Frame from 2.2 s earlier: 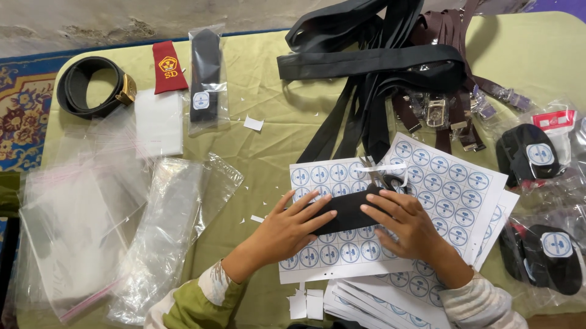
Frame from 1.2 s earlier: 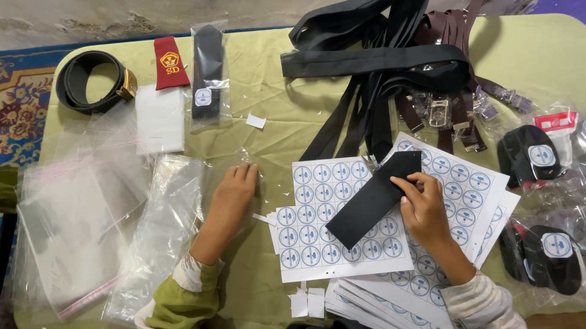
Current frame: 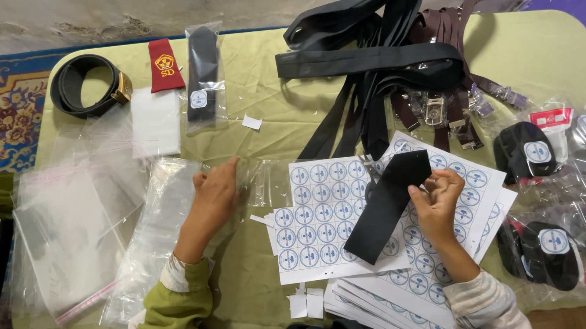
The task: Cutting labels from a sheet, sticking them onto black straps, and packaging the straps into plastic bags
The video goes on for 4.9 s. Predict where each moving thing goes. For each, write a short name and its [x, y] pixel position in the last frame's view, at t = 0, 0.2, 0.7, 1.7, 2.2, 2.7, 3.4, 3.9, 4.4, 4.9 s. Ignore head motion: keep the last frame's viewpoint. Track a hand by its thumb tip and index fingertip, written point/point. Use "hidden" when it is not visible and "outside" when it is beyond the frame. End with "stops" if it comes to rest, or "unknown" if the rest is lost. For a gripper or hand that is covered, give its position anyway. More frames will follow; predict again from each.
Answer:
folded black necktie strap: [387, 206] [388, 204] [396, 196] [378, 270] [371, 266] [370, 262] [367, 262] [360, 262] [327, 208] [321, 220]
narrow clear plastic bag: [256, 183] [257, 181] [255, 143] [260, 149] [264, 154] [277, 163] [283, 170] [275, 192] [268, 180] [277, 199]
left hand: [231, 195]/[234, 171] [241, 190]/[235, 181] [258, 189]/[256, 175] [294, 200]/[282, 188] [307, 211]/[292, 197] [299, 204]/[295, 201] [317, 222]/[319, 211] [328, 240]/[322, 224] [294, 201]/[281, 181] [328, 239]/[331, 231]
right hand: [410, 187]/[438, 173] [415, 187]/[427, 179] [407, 192]/[421, 165] [374, 258]/[358, 241] [368, 254]/[353, 235] [366, 253]/[352, 234] [363, 255]/[347, 232] [357, 252]/[369, 237] [365, 235]/[365, 203] [361, 250]/[361, 201]

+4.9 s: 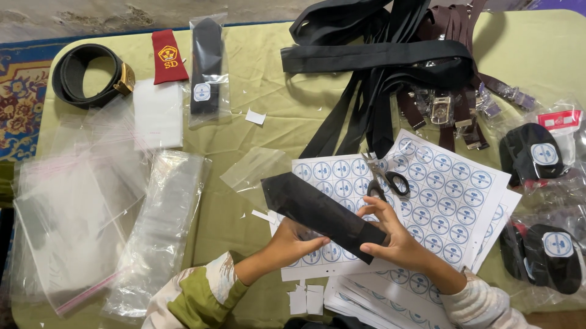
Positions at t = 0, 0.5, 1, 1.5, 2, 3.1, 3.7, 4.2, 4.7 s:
folded black necktie strap: [323, 217] [305, 207] [302, 225] [307, 216] [299, 166] [265, 112] stops
narrow clear plastic bag: [279, 194] [284, 199] [291, 220] [303, 216] [299, 168] [259, 118] stops
black-handled scissors: [383, 179] [383, 179] [383, 179] [383, 179] [383, 179] [393, 199] [411, 212] [354, 310] [357, 265]
trimmed sheet of blue round labels: [343, 196] [343, 196] [343, 196] [343, 196] [338, 208] [344, 224] [272, 132] [313, 161] [312, 174]
left hand: [330, 236]/[333, 227] [331, 246]/[330, 230] [341, 270]/[342, 269] [342, 266]/[343, 257] [280, 225]/[292, 222] [300, 227]/[299, 228] [258, 182]/[257, 194] [301, 200]/[300, 209] [326, 231]/[317, 245]
right hand: [363, 247]/[363, 199] [364, 245]/[359, 207] [357, 252]/[349, 221] [358, 250]/[360, 241] [363, 246]/[359, 226] [386, 219]/[400, 194] [395, 231]/[414, 189] outside/[350, 311] [362, 272]/[341, 263]

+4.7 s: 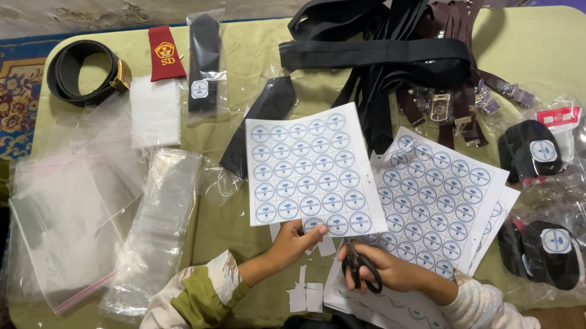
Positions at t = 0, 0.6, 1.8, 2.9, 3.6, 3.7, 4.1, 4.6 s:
trimmed sheet of blue round labels: [311, 172] [287, 172] [294, 177] [292, 180] [292, 181] [296, 184] stops
left hand: [326, 228]/[317, 243] [326, 226]/[326, 243] [333, 237]/[322, 257] [316, 221]/[318, 248] [318, 223]/[319, 242] [322, 228]/[325, 245] [329, 240]/[313, 258] [333, 244]/[312, 255]
right hand: [362, 270]/[340, 261] [346, 282]/[338, 270] [344, 276]/[338, 267] [344, 277]/[338, 267] [346, 278]/[340, 270] [349, 278]/[341, 270] [350, 275]/[337, 267] [350, 271]/[336, 267]

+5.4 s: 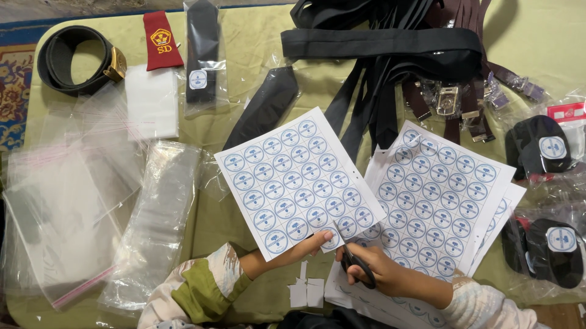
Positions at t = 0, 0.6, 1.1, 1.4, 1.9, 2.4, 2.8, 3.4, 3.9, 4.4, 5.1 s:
black-handled scissors: [351, 257] [355, 258] [381, 249] [379, 234] [365, 241] [360, 246] [363, 265] [397, 291] [368, 237] [362, 259] [356, 258]
trimmed sheet of blue round labels: [299, 183] [299, 185] [308, 172] [307, 181] [303, 146] [302, 145] [325, 157] [386, 197] stops
single blue logo label: hidden hidden hidden hidden hidden hidden [318, 208] [316, 244] [316, 227] [316, 220] [319, 218]
left hand: [335, 239]/[312, 253] [334, 255]/[329, 236] [329, 240]/[323, 229] [322, 231]/[323, 208] [308, 195]/[329, 189] [312, 198]/[314, 202] [313, 206]/[314, 206] [320, 237]/[319, 242] [329, 230]/[331, 218] [329, 215]/[327, 218] [331, 222]/[325, 221]
right hand: [351, 266]/[339, 263] [353, 267]/[342, 262] [386, 267]/[367, 257] [379, 246]/[361, 234] [363, 255]/[348, 243] [357, 263]/[344, 250] [362, 283]/[346, 271] [429, 305]/[377, 306] [374, 242]/[350, 242] [368, 262]/[346, 269] [360, 263]/[339, 265]

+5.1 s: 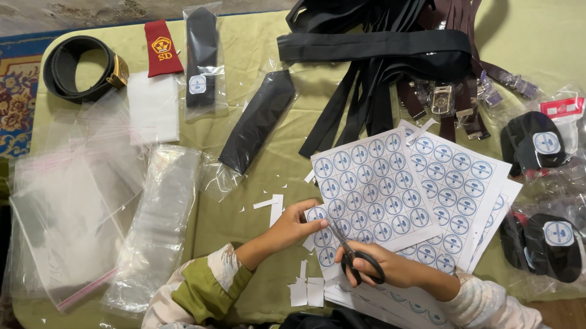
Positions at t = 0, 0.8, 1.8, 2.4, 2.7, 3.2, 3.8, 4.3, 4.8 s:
left hand: [328, 221]/[323, 220] [327, 218]/[327, 223] [327, 220]/[334, 218] [326, 219]/[329, 220] [322, 213]/[331, 216] [331, 234]/[323, 233] [328, 230]/[326, 231] [331, 235]/[325, 233] [328, 219]/[332, 206]
right hand: [356, 260]/[336, 264] [346, 264]/[338, 259] [344, 266]/[340, 261] [344, 264]/[340, 260] [345, 266]/[341, 261] [344, 268]/[337, 258] [344, 264]/[338, 259] stops

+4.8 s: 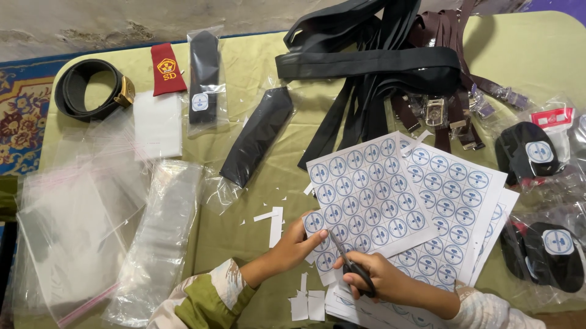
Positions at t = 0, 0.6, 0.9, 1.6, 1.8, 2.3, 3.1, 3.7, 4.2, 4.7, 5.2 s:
single blue logo label: [314, 223] [317, 226] [319, 232] [318, 237] [318, 236] [318, 235] [320, 233] [321, 232] [321, 232] [320, 233] [323, 242]
left hand: [326, 230]/[330, 218] [324, 229]/[330, 231] [327, 236]/[325, 241] [329, 243]/[322, 249] [328, 242]/[323, 249] [329, 242]/[324, 248] [330, 238]/[323, 245] [327, 231]/[320, 243] [328, 232]/[311, 245] [328, 234]/[313, 247] [329, 243]/[313, 252]
right hand: [343, 275]/[338, 269] [348, 282]/[339, 282] [349, 277]/[337, 276] [345, 277]/[332, 273] [346, 275]/[332, 273] [344, 274]/[333, 272] [343, 272]/[336, 271] [343, 270]/[337, 270] [343, 271]/[339, 271] [341, 277]/[342, 273] [344, 282]/[343, 274]

